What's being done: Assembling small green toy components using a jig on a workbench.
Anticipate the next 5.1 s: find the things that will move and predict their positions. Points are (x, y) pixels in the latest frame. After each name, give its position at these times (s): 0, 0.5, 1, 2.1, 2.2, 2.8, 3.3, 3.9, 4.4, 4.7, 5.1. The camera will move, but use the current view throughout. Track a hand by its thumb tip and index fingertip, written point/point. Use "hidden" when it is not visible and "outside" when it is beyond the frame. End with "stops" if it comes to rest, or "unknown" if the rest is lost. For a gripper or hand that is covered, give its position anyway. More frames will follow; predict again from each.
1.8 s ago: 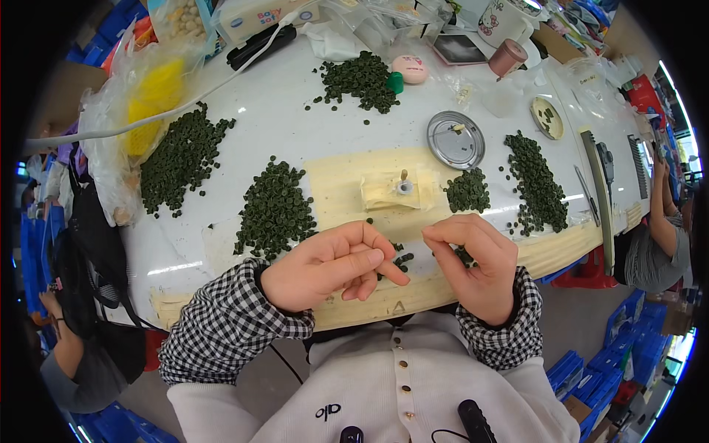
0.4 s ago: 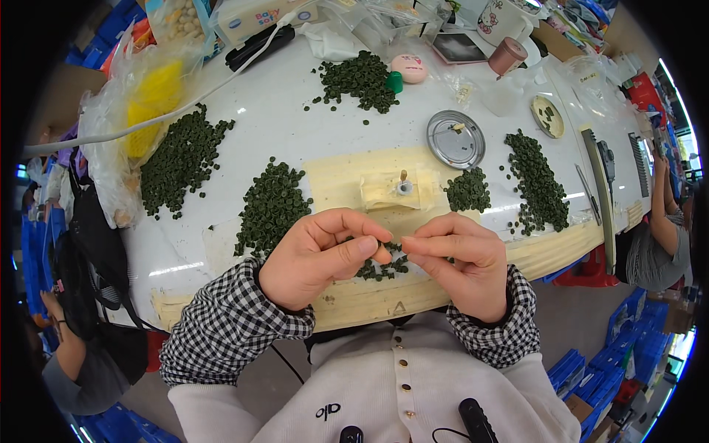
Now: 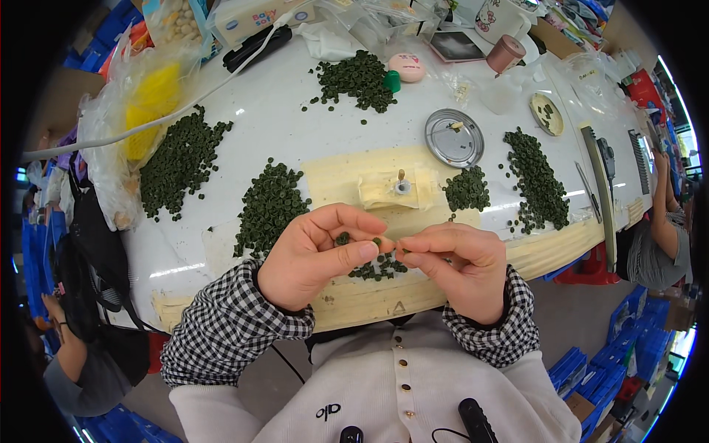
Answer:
thin wooden glue applicator: (401, 176) (401, 176) (401, 176) (401, 176) (401, 176) (401, 176) (401, 176) (401, 176) (401, 176) (433, 204) (390, 232)
small green toy piece: (405, 251) (396, 248) (396, 244) (383, 243) stops
right hand: (409, 259)/(404, 242) (402, 256)/(403, 243) (403, 253)/(400, 239) (395, 259)/(388, 240) (395, 258)/(388, 238) (396, 264)/(384, 239) (395, 265)/(382, 242) (398, 264)/(386, 238) (410, 181)/(414, 162) (430, 201)/(444, 187) (393, 225)/(404, 211)

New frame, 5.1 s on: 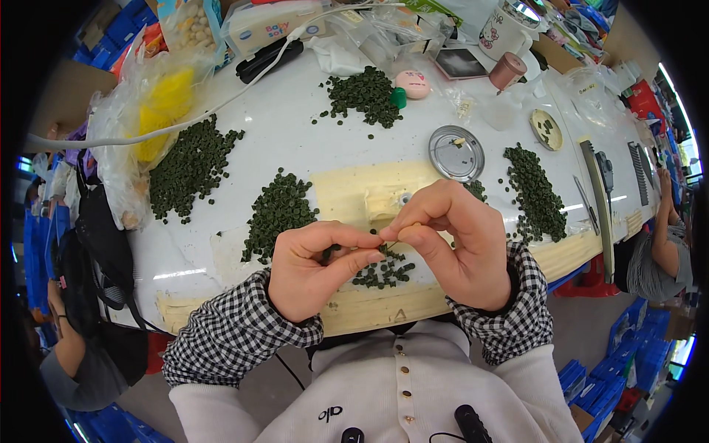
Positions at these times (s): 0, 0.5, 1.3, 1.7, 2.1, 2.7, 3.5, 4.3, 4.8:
thin wooden glue applicator: (394, 241) (415, 209) (408, 189) stops
small green toy piece: (385, 249) (385, 249) (378, 236) (380, 240) (379, 243) (383, 247) (382, 246) hidden hidden
left hand: (372, 259)/(376, 245) (371, 260)/(376, 243) (368, 248)/(370, 232) (365, 252)/(373, 235) (366, 253)/(373, 236) (366, 255)/(379, 239) (366, 257)/(374, 241) (362, 240)/(382, 239) (366, 240)/(391, 249)
right hand: (398, 234)/(409, 222) (417, 206)/(431, 199) (408, 267)/(391, 234) (404, 269)/(385, 239) (406, 271)/(386, 241) (406, 272)/(386, 246) (408, 269)/(390, 241) (437, 269)/(440, 259) (439, 258)/(438, 241)

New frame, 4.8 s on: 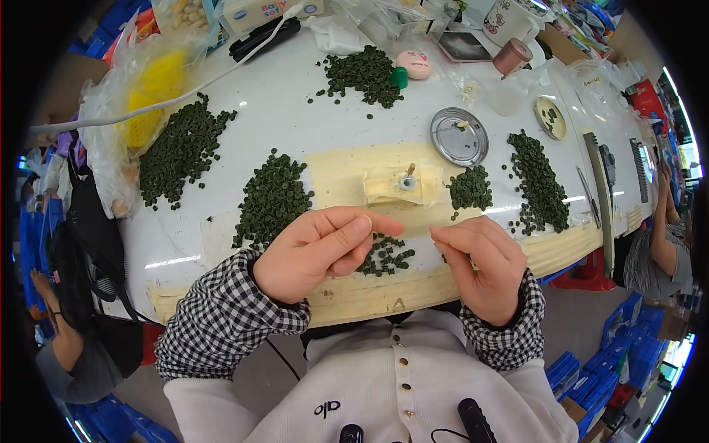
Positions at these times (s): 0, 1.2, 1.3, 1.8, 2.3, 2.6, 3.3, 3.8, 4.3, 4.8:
small green toy piece: hidden (389, 245) (383, 239) (382, 238) (386, 242) (387, 240) (379, 229) stops
small green toy piece: hidden (417, 244) (414, 242) (396, 243) (389, 243) (390, 242) (381, 230) stops
left hand: (365, 225)/(391, 235) (373, 252)/(378, 241) (374, 246)/(382, 237) (370, 241)/(383, 232) (371, 242)/(385, 241) (368, 235)/(381, 239) (371, 224)/(376, 230) (368, 231)/(371, 217) (366, 236)/(371, 220) (361, 240)/(364, 224)
right hand: (441, 245)/(440, 227) (423, 246)/(415, 238) (420, 246)/(414, 236) (400, 246)/(402, 239) (395, 246)/(403, 236) (396, 251)/(398, 232) (393, 255)/(384, 230) stops

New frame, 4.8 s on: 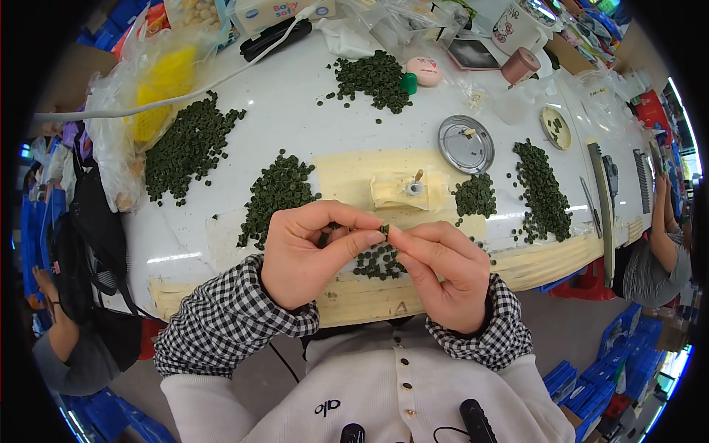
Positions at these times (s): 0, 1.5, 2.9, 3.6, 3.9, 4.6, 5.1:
thin wooden glue applicator: (419, 176) (419, 176) (398, 227) (416, 177) stops
left hand: (367, 243)/(370, 227) (372, 237)/(377, 227) (374, 242)/(377, 231) (367, 232)/(369, 217) (372, 240)/(377, 226) (374, 248)/(380, 238) (371, 246)/(381, 234)
right hand: (400, 258)/(393, 230) (424, 230)/(429, 189) (401, 220)/(413, 208) (429, 190)/(438, 174) (404, 237)/(404, 220) (400, 245)/(397, 231) (400, 241)/(397, 226)

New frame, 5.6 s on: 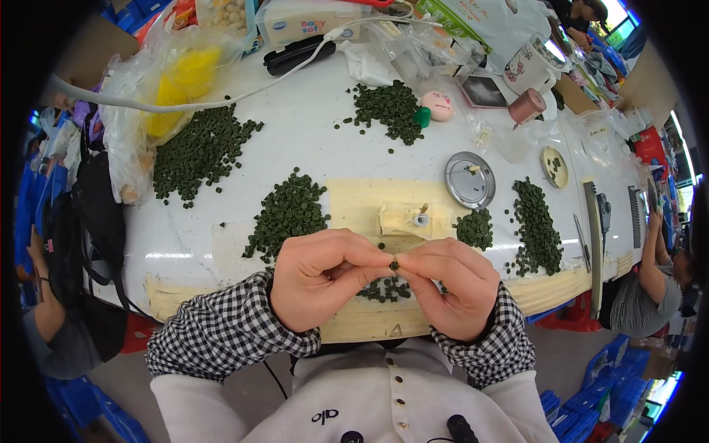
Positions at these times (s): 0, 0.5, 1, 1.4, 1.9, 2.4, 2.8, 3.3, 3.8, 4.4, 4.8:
left hand: (377, 270)/(389, 257) (375, 265)/(384, 253) (373, 266)/(384, 256) (375, 266)/(386, 256) (380, 276)/(387, 263) (376, 264)/(391, 256) (376, 254)/(388, 257) (384, 262)/(396, 254) (384, 275)/(396, 258) (385, 280)/(386, 265) (380, 273)/(385, 261)
right hand: (404, 268)/(403, 256) (406, 267)/(404, 249) (403, 279)/(395, 256) (402, 280)/(395, 260) (439, 259)/(439, 245) (446, 283)/(450, 278) (450, 279)/(453, 275) (425, 288)/(421, 271) (421, 291)/(410, 266) (411, 284)/(402, 269) (414, 276)/(404, 264)

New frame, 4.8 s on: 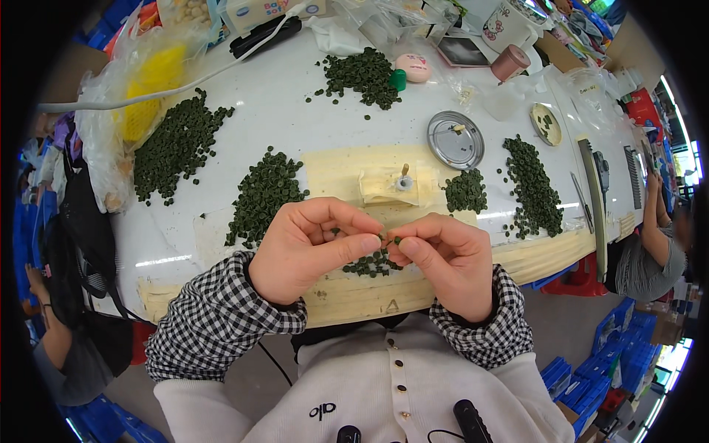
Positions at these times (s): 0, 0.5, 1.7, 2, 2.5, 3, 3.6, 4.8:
thin wooden glue applicator: (404, 171) (404, 171) (404, 171) (404, 171) (404, 171) (404, 171) (404, 171) (392, 215)
small green toy piece: (398, 240) (394, 240) (380, 224) (379, 227) stops
right hand: (403, 246)/(391, 234) (397, 244)/(391, 234) (390, 252)/(387, 217) (389, 253)/(383, 219) (387, 257)/(380, 223) (389, 255)/(384, 220) (416, 178)/(422, 156) (400, 208)/(406, 198)

